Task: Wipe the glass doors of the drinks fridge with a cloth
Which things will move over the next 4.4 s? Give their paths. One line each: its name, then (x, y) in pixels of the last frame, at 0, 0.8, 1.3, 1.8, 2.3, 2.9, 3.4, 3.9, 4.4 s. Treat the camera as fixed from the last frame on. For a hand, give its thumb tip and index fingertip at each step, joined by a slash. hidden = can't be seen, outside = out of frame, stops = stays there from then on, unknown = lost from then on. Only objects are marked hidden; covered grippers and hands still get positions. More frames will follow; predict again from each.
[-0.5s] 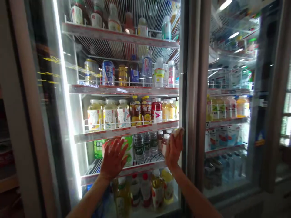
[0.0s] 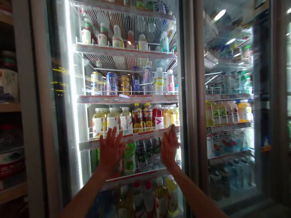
small pale cloth: (171, 130) (185, 119) (180, 113) (166, 97) (155, 79) (138, 78) (121, 85) (130, 100) (128, 108)
left hand: (126, 147)/(123, 135) (128, 141)/(123, 129) (123, 128)/(120, 115) (121, 118)/(117, 105) (105, 101)/(97, 88) (104, 102)/(96, 90) (103, 102)/(96, 90) (111, 111)/(105, 98) (105, 121)/(103, 109)
right hand: (163, 145)/(163, 135) (172, 131)/(175, 121) (170, 126)/(171, 115) (159, 111)/(158, 102) (154, 93)/(153, 82) (142, 90)/(138, 79) (130, 97)/(121, 87) (138, 109)/(129, 99) (136, 117)/(126, 108)

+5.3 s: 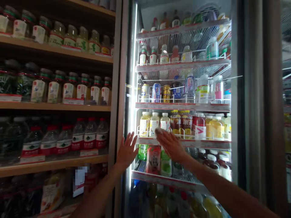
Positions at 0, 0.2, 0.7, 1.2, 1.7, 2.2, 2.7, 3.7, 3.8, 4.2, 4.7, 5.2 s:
small pale cloth: (159, 133) (157, 162) (167, 180) (192, 181) (245, 180) (217, 149) (220, 136) (221, 131) (198, 127) (166, 128) (146, 137) (148, 177)
left hand: (137, 147)/(137, 136) (140, 152)/(141, 141) (148, 162)/(148, 149) (158, 169)/(157, 155) (157, 170)/(157, 157) (153, 160)/(152, 148) (152, 157)/(151, 145) (154, 155)/(150, 142) (152, 154)/(150, 142) (140, 154)/(138, 142) (125, 160)/(125, 147) (120, 169)/(121, 154)
right hand: (166, 146)/(156, 137) (169, 167)/(155, 161) (179, 190)/(164, 184) (201, 191)/(188, 184) (229, 184)/(236, 174) (214, 162)/(210, 152) (208, 151)/(210, 141) (203, 142)/(207, 130) (191, 145)/(191, 133) (166, 145)/(160, 136) (150, 153)/(141, 145) (159, 183)/(142, 182)

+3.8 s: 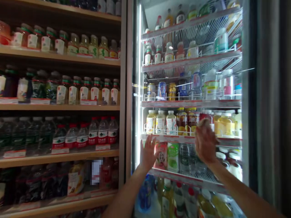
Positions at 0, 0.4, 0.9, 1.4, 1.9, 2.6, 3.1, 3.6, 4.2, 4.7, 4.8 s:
small pale cloth: (205, 124) (172, 125) (153, 134) (155, 170) (171, 132) (208, 116) (206, 109) (202, 106) (175, 97) (135, 138) (135, 152)
left hand: (159, 149)/(156, 138) (147, 149)/(146, 138) (134, 154)/(134, 142) (130, 161)/(130, 148) (142, 154)/(142, 141) (155, 135)/(153, 124) (154, 132)/(151, 121) (152, 130)/(148, 119) (144, 133)/(140, 122) (132, 143)/(130, 132) (135, 147)/(133, 136)
right hand: (197, 141)/(197, 130) (172, 142)/(166, 133) (157, 148)/(149, 140) (166, 176)/(150, 174) (179, 143)/(169, 136) (206, 131)/(203, 120) (205, 120)/(205, 108) (199, 116)/(199, 106) (171, 108)/(171, 97) (138, 150)/(132, 145) (140, 163)/(134, 159)

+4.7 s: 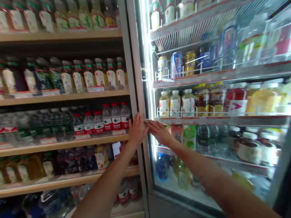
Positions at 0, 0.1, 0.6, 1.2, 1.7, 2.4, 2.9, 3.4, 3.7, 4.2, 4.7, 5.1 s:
small pale cloth: (148, 122) (150, 136) (183, 154) (261, 133) outside (263, 135) (286, 121) (287, 110) outside outside (237, 105) (181, 109)
left hand: (146, 127)/(142, 116) (149, 131)/(146, 120) (161, 144)/(160, 133) (193, 148)/(194, 136) (193, 147)/(196, 136) (192, 148)/(193, 137) (188, 141)/(188, 129) (188, 138)/(187, 127) (193, 129)/(190, 115) (193, 128)/(190, 115) (244, 123)/(240, 106) (190, 119)/(188, 108)
right hand: (153, 133)/(146, 129) (156, 145)/(149, 141) (191, 156)/(180, 152) (256, 152)/(253, 140) (279, 165)/outside (251, 149)/(253, 137) (252, 137)/(263, 125) (259, 128)/(271, 114) (261, 125)/(273, 111) (268, 114)/(288, 98) (261, 123)/(266, 104) (253, 119)/(264, 103)

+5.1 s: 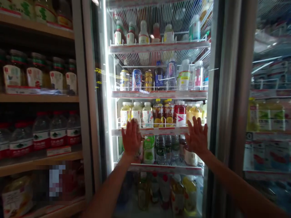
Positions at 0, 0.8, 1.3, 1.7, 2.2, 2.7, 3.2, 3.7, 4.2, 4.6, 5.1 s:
small pale cloth: (135, 122) (159, 120) (162, 116) (117, 113) (113, 112) (119, 98) (108, 95) (142, 80) (207, 132) (196, 136) (170, 132)
left hand: (143, 132)/(140, 121) (158, 132)/(160, 121) (160, 128)/(161, 117) (130, 118)/(120, 109) (124, 113)/(113, 106) (132, 107)/(124, 96) (122, 98)/(114, 87) (151, 92)/(148, 80) (205, 139)/(217, 132) (184, 137)/(198, 134) (161, 140)/(170, 134)
right hand: (186, 131)/(189, 119) (187, 133)/(189, 121) (187, 133)/(188, 121) (187, 133)/(189, 121) (187, 132)/(189, 121) (187, 132)/(189, 121) (186, 132)/(188, 121) (202, 118)/(207, 105) (227, 122)/(237, 106) (213, 125)/(216, 110) (188, 119)/(187, 108)

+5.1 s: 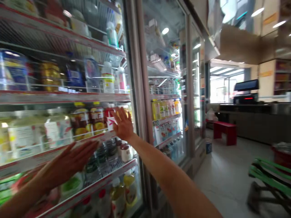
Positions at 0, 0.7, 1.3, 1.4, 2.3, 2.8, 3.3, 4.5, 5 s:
small pale cloth: (92, 144) outside outside outside outside outside outside (32, 114) (36, 126)
left hand: (79, 159)/(90, 148) outside outside outside outside outside outside (27, 132)/(32, 113) (35, 145)/(38, 126)
right hand: (113, 123)/(112, 113) (107, 129)/(109, 116) stops

